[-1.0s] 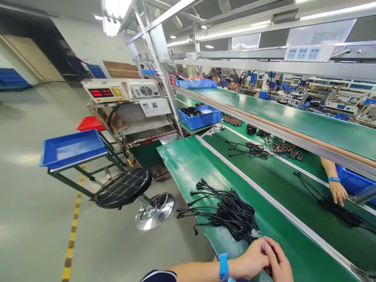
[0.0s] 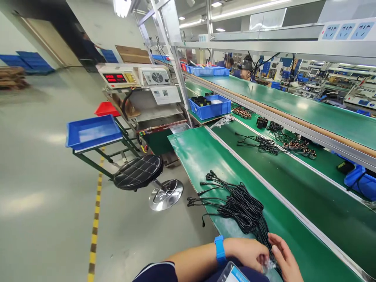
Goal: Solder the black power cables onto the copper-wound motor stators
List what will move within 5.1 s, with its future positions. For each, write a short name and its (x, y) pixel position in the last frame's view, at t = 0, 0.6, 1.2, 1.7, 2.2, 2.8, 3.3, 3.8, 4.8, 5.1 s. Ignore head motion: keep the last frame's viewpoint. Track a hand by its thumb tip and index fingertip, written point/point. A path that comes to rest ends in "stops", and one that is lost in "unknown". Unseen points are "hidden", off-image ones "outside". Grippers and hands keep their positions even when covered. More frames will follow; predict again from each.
large bundle of black power cables: (242, 206) (242, 206) (242, 206) (242, 206) (244, 202) (244, 204) (244, 206) (251, 216) (290, 258) (291, 260)
clear plastic wrap strip: (269, 265) (265, 262) (273, 223) (294, 180) stops
right hand: (272, 248)/(270, 239) (274, 247)/(268, 249) (287, 197)/(284, 201) (275, 166)/(279, 165) (239, 191)/(241, 184) (237, 196)/(240, 187) (239, 196)/(239, 190) (305, 278)/(308, 270) outside outside

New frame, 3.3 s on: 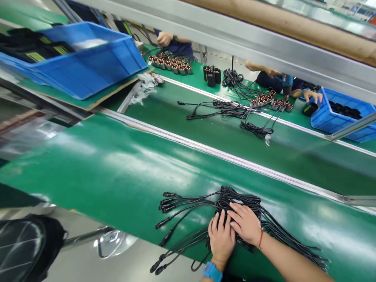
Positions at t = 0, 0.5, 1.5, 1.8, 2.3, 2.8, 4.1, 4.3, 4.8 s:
large bundle of black power cables: (237, 210) (249, 218) (300, 241) (303, 245) (316, 263) (295, 254) (281, 246) (277, 246) (284, 250)
left hand: (230, 225)/(230, 215) (279, 234)/(277, 219) (375, 281)/(365, 268) outside/(374, 281) outside outside outside/(371, 268) outside/(361, 263) outside
right hand: (231, 224)/(227, 212) (326, 267)/(325, 255) outside outside outside outside outside/(368, 258) outside/(366, 259) outside

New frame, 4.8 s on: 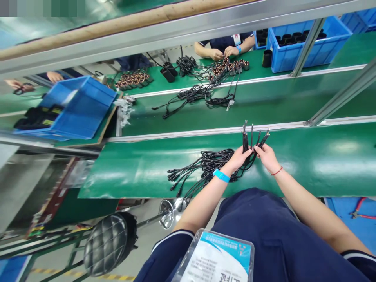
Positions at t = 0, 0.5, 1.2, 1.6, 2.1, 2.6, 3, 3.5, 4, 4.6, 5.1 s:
left hand: (253, 150)/(253, 150) (255, 152)/(252, 152) (253, 153)/(254, 150) (243, 146)/(242, 144) (242, 147)/(241, 145) (246, 149)/(246, 147) (252, 154)/(253, 146) (249, 149)/(249, 146) (243, 139)/(249, 142) (234, 138)/(234, 141) (220, 137)/(222, 140)
right hand: (254, 145)/(254, 148) (258, 146)/(258, 149) (253, 148)/(255, 149) (262, 148)/(262, 150) (260, 150)/(260, 152) (251, 150)/(252, 150) (247, 148)/(248, 145) (250, 149)/(249, 147) (242, 149)/(244, 148) (263, 151)/(262, 153) (267, 152)/(265, 154)

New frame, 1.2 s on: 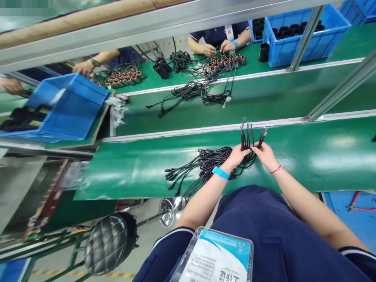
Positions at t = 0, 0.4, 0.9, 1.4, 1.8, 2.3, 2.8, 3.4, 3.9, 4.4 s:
left hand: (251, 151)/(252, 147) (241, 143)/(240, 142) (240, 144)/(239, 143) (243, 146)/(244, 145) (250, 152)/(251, 143) (247, 146)/(247, 143) (240, 136)/(246, 140) (231, 135)/(231, 139) (217, 135)/(218, 138) (218, 136)/(219, 139)
right hand: (251, 145)/(252, 146) (260, 146)/(260, 148) (258, 147)/(258, 150) (249, 147)/(250, 148) (245, 145)/(245, 143) (248, 146)/(246, 144) (240, 147)/(242, 146) (261, 148)/(260, 150) (265, 149)/(263, 151) (266, 150)/(263, 151)

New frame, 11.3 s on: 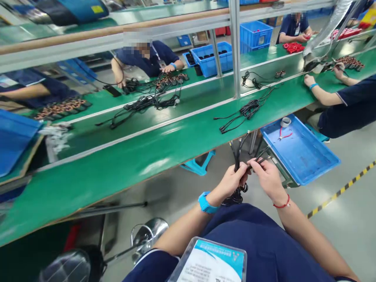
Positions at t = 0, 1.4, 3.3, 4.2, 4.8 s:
large bundle of black power cables: (236, 188) (214, 226) (187, 135) (357, 227) outside
left hand: (247, 164)/(248, 174) (218, 188)/(217, 191) (198, 120)/(203, 128) (375, 209)/(362, 219) outside
right hand: (249, 161)/(245, 164) (214, 190)/(219, 186) (208, 110)/(215, 122) outside/(368, 209) unknown

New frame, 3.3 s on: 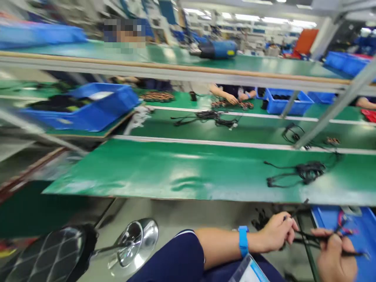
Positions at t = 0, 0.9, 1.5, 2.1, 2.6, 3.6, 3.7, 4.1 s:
large bundle of black power cables: (267, 224) hidden hidden hidden hidden hidden hidden outside

